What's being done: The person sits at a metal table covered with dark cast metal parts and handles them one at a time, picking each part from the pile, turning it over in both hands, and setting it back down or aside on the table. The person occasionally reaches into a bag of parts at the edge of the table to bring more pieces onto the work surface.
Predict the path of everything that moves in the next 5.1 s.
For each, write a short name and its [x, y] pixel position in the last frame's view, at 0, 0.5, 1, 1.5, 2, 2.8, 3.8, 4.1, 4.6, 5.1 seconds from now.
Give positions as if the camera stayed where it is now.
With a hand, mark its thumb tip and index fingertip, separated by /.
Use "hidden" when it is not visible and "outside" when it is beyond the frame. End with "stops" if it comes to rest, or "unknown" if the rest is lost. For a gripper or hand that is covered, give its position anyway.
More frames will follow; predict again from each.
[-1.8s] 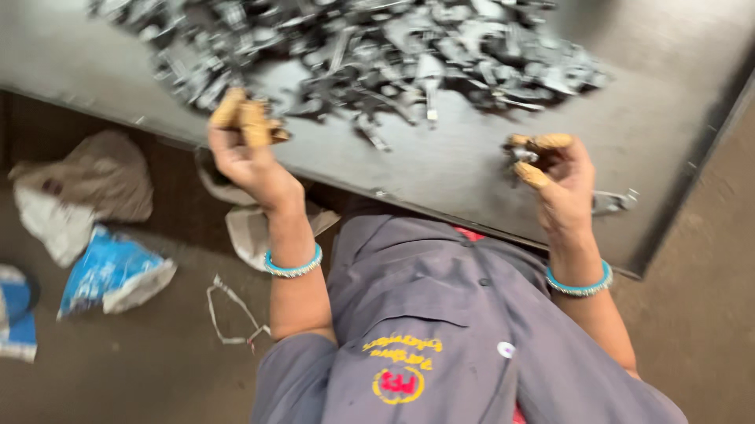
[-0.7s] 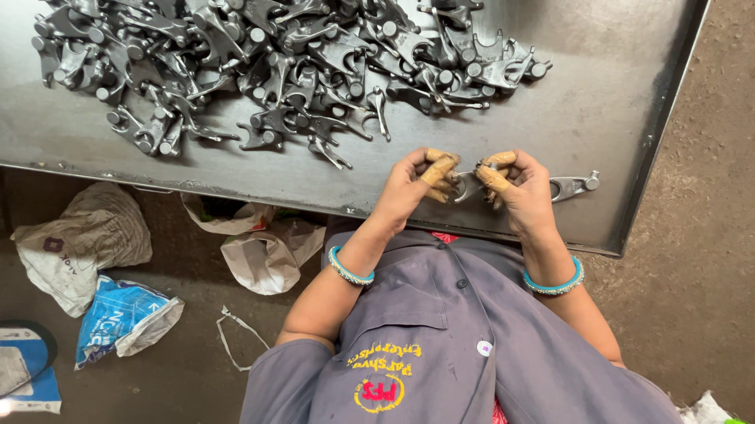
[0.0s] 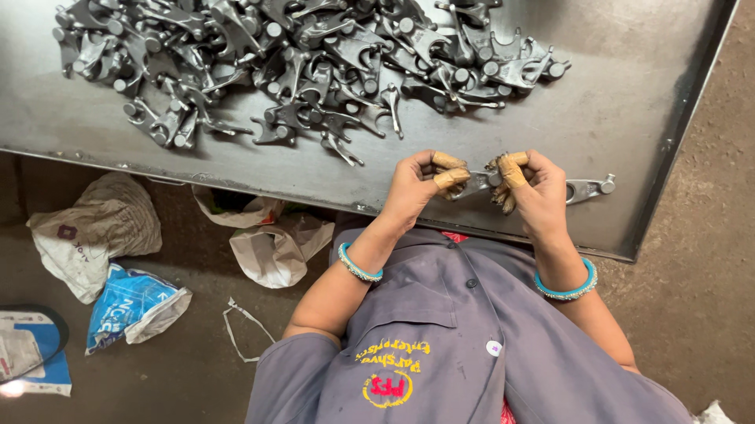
dark metal shift fork: [477, 181] [303, 174] [171, 216] hidden hidden hidden hidden hidden hidden hidden
dark metal shift fork: hidden [470, 86] [481, 160] [477, 164] [489, 170] [492, 169] hidden hidden hidden hidden
dark metal shift fork: hidden hidden [484, 93] [484, 93] [484, 93] [484, 93] [497, 156] [507, 154] [501, 160] hidden
left hand: [459, 175]/[461, 165] [285, 175]/[276, 166] [150, 214]/[148, 219] [139, 197]/[129, 194] [445, 170]/[444, 143] [467, 190]/[459, 176] [455, 184]/[456, 176] [450, 194]/[455, 179] [463, 194]/[463, 177] [457, 197]/[463, 177]
right hand: [503, 165]/[502, 167] [479, 119]/[478, 89] [489, 177]/[495, 160] [477, 174]/[484, 152] [513, 176]/[523, 144] [510, 172]/[503, 173] [495, 169]/[516, 136] [500, 168]/[526, 139] [519, 162]/[506, 140] [474, 112]/[495, 76]

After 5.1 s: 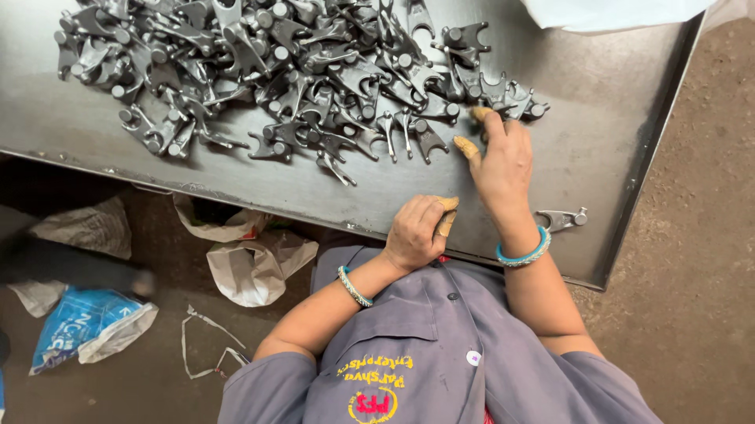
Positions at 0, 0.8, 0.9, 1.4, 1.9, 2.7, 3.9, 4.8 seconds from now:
dark metal shift fork: [486, 120] [504, 169] [509, 174] [494, 183] hidden hidden hidden hidden
dark metal shift fork: hidden [494, 92] [494, 92] [494, 92] [494, 92] [469, 183] [514, 145] hidden
right hand: [458, 144]/[479, 113] [524, 183]/[527, 159] [533, 176]/[517, 161] [524, 174]/[498, 176] [492, 112]/[510, 84] [467, 199]/[480, 189] [533, 151]/[515, 146] [483, 124]/[511, 103]

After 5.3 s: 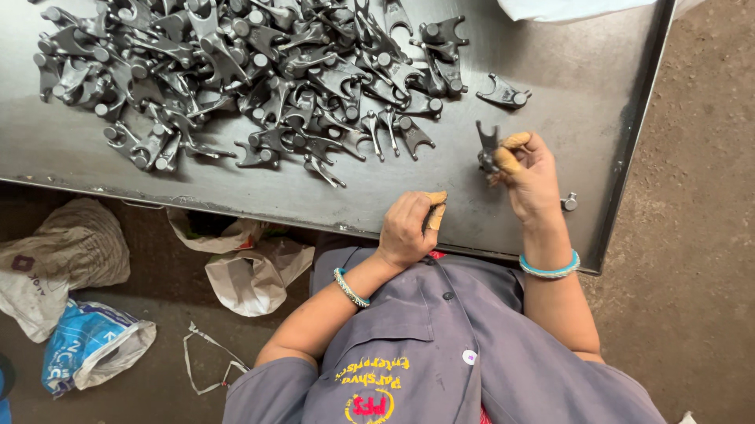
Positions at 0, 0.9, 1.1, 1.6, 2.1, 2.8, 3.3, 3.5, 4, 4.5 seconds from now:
bunch of dark metal forks: [289, 139] [289, 139] [289, 130] [264, 150] [405, 143] [424, 147] stops
dark metal shift fork: hidden hidden hidden hidden [414, 202] [422, 206] [482, 199] [477, 216] hidden hidden
dark metal shift fork: hidden hidden hidden hidden hidden hidden hidden [475, 165] [475, 165] [483, 181]
left hand: [436, 210]/[436, 199] [279, 179]/[187, 132] [234, 177]/[138, 107] [279, 190]/[233, 128] [400, 197]/[366, 140] [409, 169]/[388, 125] [424, 194]/[413, 168] [446, 210]/[445, 188] [441, 211]/[445, 196] [446, 214]/[447, 194]
right hand: [499, 150]/[507, 146] [383, 145]/[378, 108] [298, 188]/[263, 142] [304, 167]/[294, 162] [449, 178]/[426, 172] [416, 217]/[422, 196] [500, 186]/[487, 171] [485, 199]/[475, 189] [482, 173]/[491, 148] [490, 193]/[509, 170]

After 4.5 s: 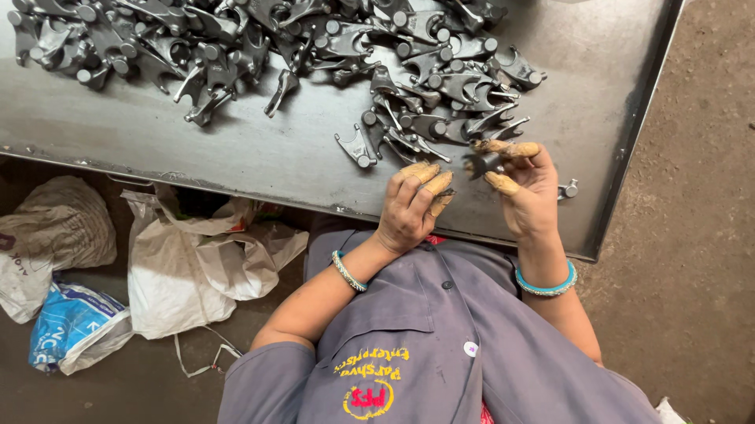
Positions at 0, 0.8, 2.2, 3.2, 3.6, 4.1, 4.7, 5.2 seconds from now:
dark metal shift fork: [484, 164] [465, 182] [212, 249] hidden hidden hidden hidden hidden
dark metal shift fork: hidden hidden hidden [511, 160] [513, 160] [489, 180] [500, 153] [487, 167]
left hand: [445, 196]/[447, 176] [430, 190]/[432, 175] [217, 250]/[204, 253] [323, 155]/[316, 149] [460, 193]/[459, 180] [448, 201]/[447, 189] [451, 197]/[450, 187] [462, 204]/[451, 179]
right hand: [490, 175]/[511, 152] [487, 187]/[493, 156] [486, 136]/[472, 132] [486, 169]/[524, 137] [505, 169]/[525, 150] [500, 170]/[492, 154] [513, 151]/[535, 126] [503, 169]/[518, 145]

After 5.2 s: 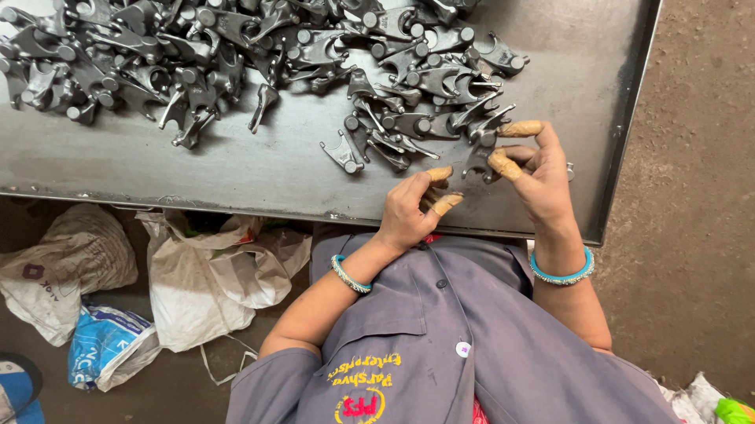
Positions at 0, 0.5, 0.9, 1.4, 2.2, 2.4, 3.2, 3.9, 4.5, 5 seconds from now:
dark metal shift fork: [480, 159] [414, 181] [172, 209] hidden hidden hidden hidden hidden hidden hidden
dark metal shift fork: [488, 124] [492, 133] [494, 139] [497, 146] [502, 151] [495, 157] hidden hidden hidden hidden
dark metal shift fork: [473, 112] [473, 112] [473, 112] [473, 112] [473, 112] [473, 112] [477, 145] [507, 148] [506, 154] [475, 170]
left hand: [458, 199]/[444, 175] [413, 190]/[404, 181] [184, 220]/[175, 223] [183, 222]/[162, 225] [441, 184]/[437, 172] stops
right hand: [496, 159]/[509, 134] [476, 157]/[497, 127] [498, 142]/[507, 126] [490, 157]/[504, 151] [523, 153]/[503, 144] [519, 153]/[496, 150] [460, 153]/[475, 137] [541, 147]/[514, 136] [495, 176]/[504, 157] [469, 198]/[475, 178]

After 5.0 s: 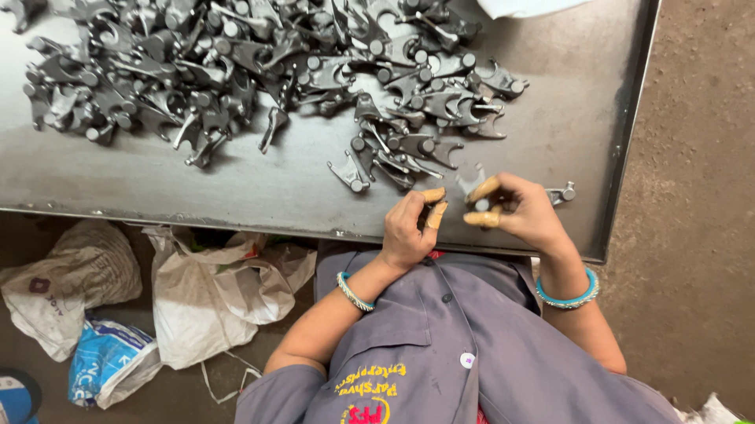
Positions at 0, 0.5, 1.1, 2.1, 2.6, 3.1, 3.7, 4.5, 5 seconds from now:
dark metal shift fork: [501, 80] [501, 80] [501, 80] [501, 80] [501, 80] [501, 80] [501, 80] [501, 80] [509, 107]
bunch of dark metal forks: [203, 132] [203, 132] [203, 132] [203, 132] [203, 132] [203, 132] [203, 132] [177, 124] [316, 144]
left hand: [440, 206]/[437, 195] [442, 204]/[438, 193] [604, 338]/[606, 324] unknown
right hand: [469, 219]/[475, 200] [526, 81]/[555, 48] [510, 123]/[509, 82] [505, 114]/[505, 77] [511, 99]/[510, 68] [517, 95]/[513, 77] [513, 105]/[517, 82] [509, 114]/[511, 95] [496, 120]/[506, 104]

